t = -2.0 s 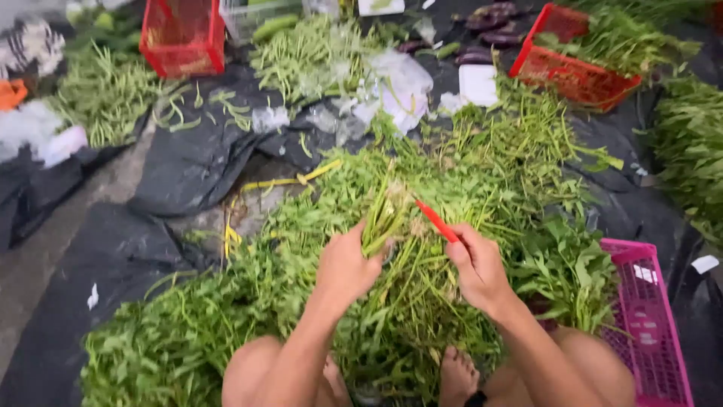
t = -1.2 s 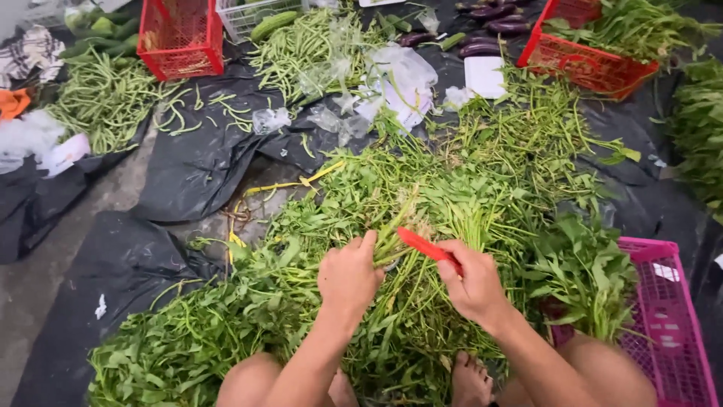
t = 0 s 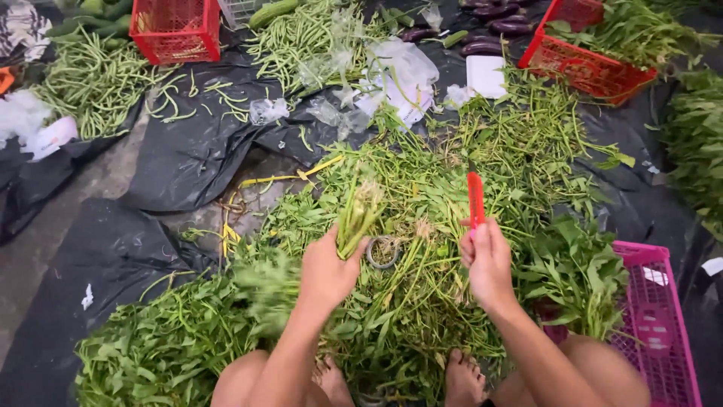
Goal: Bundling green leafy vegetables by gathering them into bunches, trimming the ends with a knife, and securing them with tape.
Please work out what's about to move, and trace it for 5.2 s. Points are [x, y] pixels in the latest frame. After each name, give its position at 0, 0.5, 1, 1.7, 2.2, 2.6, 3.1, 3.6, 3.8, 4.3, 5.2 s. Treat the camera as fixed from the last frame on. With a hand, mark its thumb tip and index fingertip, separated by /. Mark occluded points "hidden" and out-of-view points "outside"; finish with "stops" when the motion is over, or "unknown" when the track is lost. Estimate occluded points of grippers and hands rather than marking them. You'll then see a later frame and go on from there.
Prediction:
bunch of leafy green stems: [348, 237] [365, 256] [375, 248] [369, 241] [364, 240] [358, 238] [356, 246] [348, 242] [352, 245] [362, 253] [364, 251]
red-handled knife: [476, 199] [463, 202] [428, 223] [420, 221] [448, 203] [444, 205] [448, 202] [440, 210] [418, 242] [420, 227] [432, 233]
left hand: [364, 237]/[338, 223] [388, 251]/[386, 266] [374, 268]/[368, 230] [359, 256]/[360, 225] [356, 255]/[355, 224] [357, 250]/[354, 236] [376, 246]/[370, 248] [366, 229]/[360, 248] [374, 236]/[373, 256] [388, 249]/[385, 266] [388, 249]/[386, 263]
right hand: [481, 225]/[458, 226] [471, 227]/[449, 226] [448, 241]/[437, 242] [445, 234]/[435, 246] [459, 223]/[463, 236] [456, 227]/[450, 236] [462, 217]/[465, 231] [452, 227]/[449, 229] [438, 251]/[426, 254] [441, 237]/[444, 245] [450, 245]/[436, 252]

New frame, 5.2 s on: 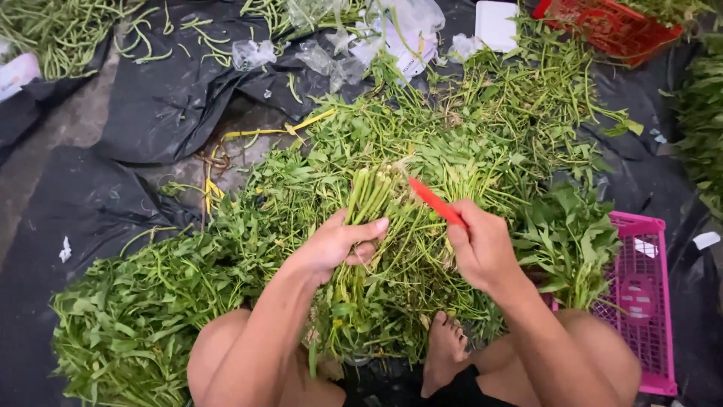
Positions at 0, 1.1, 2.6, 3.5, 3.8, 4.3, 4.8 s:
bunch of leafy green stems: [361, 219] [363, 210] [359, 217] [333, 209] [385, 225] [381, 227] [385, 221]
red-handled knife: [435, 202] [413, 226] [462, 172] [437, 207] [435, 212] [432, 221] [432, 221]
left hand: [387, 218]/[384, 232] [356, 225]/[350, 190] [350, 222]/[356, 202] [372, 208]/[355, 196] [421, 244]/[402, 223] [404, 232]/[381, 212] [387, 240]/[372, 207]
right hand: [454, 217]/[437, 222] [434, 240]/[424, 247] [474, 190]/[480, 203] [445, 210]/[453, 185] [390, 237]/[379, 207] [408, 211]/[412, 197] [407, 220]/[416, 222]

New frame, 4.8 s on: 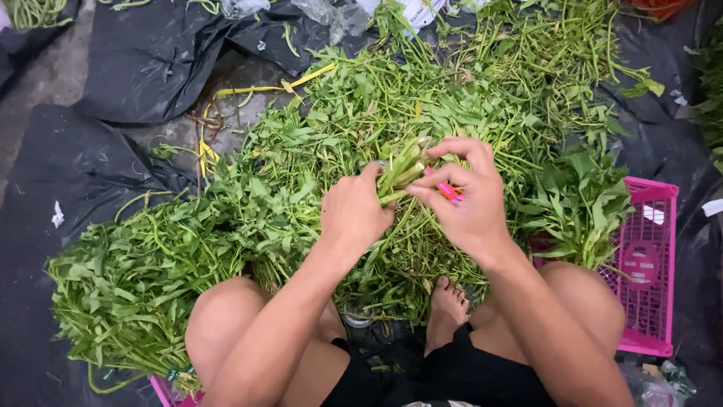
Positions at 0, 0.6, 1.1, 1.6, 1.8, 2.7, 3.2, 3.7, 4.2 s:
bunch of leafy green stems: [387, 187] [402, 188] [330, 160] [360, 176] [411, 189] [347, 164] [338, 162] [332, 160] [346, 160]
green printed tape roll: [371, 176] [371, 176] [371, 176] [371, 176] [371, 176] [371, 176] [381, 177] [373, 183] [417, 214]
left hand: [388, 206]/[373, 171] [395, 206]/[394, 174] [342, 165]/[327, 147] [378, 178]/[368, 172] [408, 210]/[413, 186] [355, 173]/[349, 159] [350, 177]/[324, 142] [353, 163]/[337, 147] [378, 156]/[365, 169]
right hand: [412, 186]/[421, 188] [446, 171]/[451, 173] [464, 180]/[464, 171] [412, 214]/[418, 172] [375, 195]/[385, 162] [444, 104]/[411, 110] [389, 219]/[384, 190] [383, 185]/[381, 185] [425, 198]/[428, 192]

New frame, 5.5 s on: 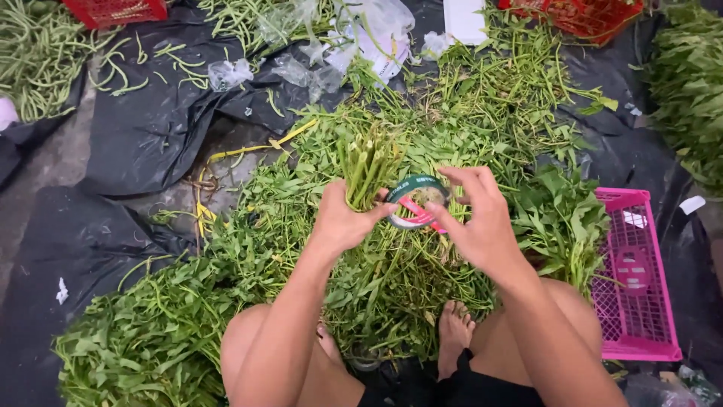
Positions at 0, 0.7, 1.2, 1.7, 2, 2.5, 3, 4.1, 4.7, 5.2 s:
bunch of leafy green stems: [360, 199] [295, 191] [313, 190] [315, 195] [327, 202] [339, 203] [348, 206] [343, 204] stops
green printed tape roll: [417, 201] [369, 183] [384, 185] [397, 201] [406, 213] [402, 219] [402, 218] [395, 222] [397, 218] [398, 215]
left hand: [391, 204]/[384, 195] [342, 193]/[327, 175] [352, 189]/[343, 177] [365, 192]/[350, 168] [380, 203]/[363, 176] [387, 214]/[375, 179] [364, 219]/[356, 195] [390, 211]/[361, 185] [381, 212]/[366, 189] [373, 211]/[364, 191]
right hand: [431, 202]/[439, 171] [475, 184]/[482, 170] [412, 208]/[426, 207] [424, 216]/[440, 207] [424, 231]/[440, 225] [427, 239]/[439, 228] [421, 238]/[425, 224] [406, 237]/[406, 216] [405, 230]/[407, 217] [407, 228]/[407, 210]

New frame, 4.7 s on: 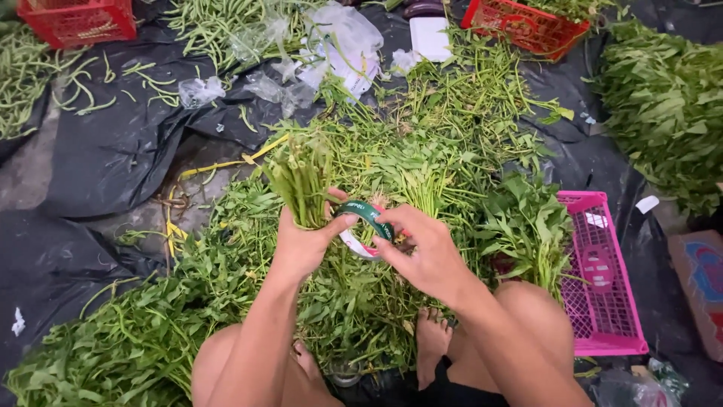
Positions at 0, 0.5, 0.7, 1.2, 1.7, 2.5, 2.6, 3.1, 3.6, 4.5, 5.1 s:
bunch of leafy green stems: [310, 217] [313, 217] [313, 218] [312, 215] [313, 210] [304, 215] [305, 216] [304, 211] [311, 217] [319, 226] [320, 227]
left hand: [353, 223]/[338, 201] [346, 222]/[336, 203] [348, 216]/[332, 199] [351, 210]/[329, 200] [348, 205]/[323, 200] [351, 212]/[326, 219] [353, 209]/[325, 219] [355, 208]/[341, 193] [341, 210]/[336, 189] [363, 238]/[352, 197] [348, 229]/[346, 214]
right hand: [377, 240]/[378, 227] [379, 238]/[378, 220] [378, 239]/[378, 224] [377, 237]/[383, 221] [366, 244]/[381, 200] [359, 253]/[350, 242] [358, 252]/[351, 245] [372, 247]/[378, 270] [363, 233]/[350, 232] [383, 235]/[374, 238] [389, 225]/[375, 215]

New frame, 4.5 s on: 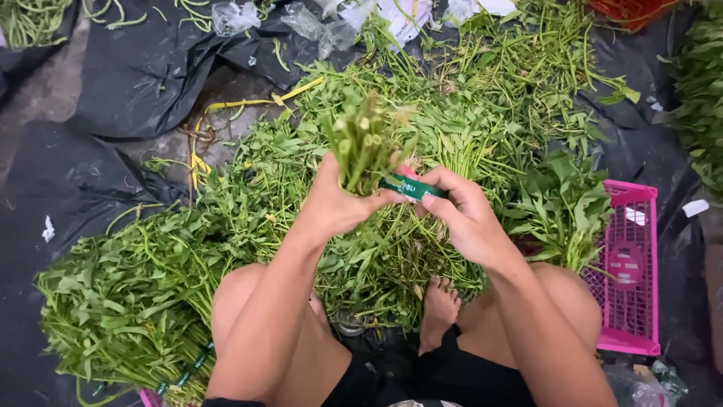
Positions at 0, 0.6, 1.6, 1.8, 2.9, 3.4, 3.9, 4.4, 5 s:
green printed tape roll: [409, 189] [419, 184] [413, 192] [414, 191] [400, 203] [410, 211] [405, 208] [408, 210] [411, 198]
left hand: [405, 201]/[399, 155] [390, 189]/[391, 172] [387, 196]/[393, 186] [387, 198]/[393, 185] [389, 195]/[382, 163] [410, 188]/[389, 157] [416, 184]/[396, 158] [405, 188]/[399, 161] [410, 172]/[399, 161]
right hand: [425, 201]/[414, 203] [435, 190]/[421, 178] [431, 194]/[419, 192] [434, 191]/[416, 191] [412, 210]/[416, 186] [418, 201]/[431, 190] [421, 197]/[432, 187] [420, 196]/[435, 186] [426, 186]/[441, 194]

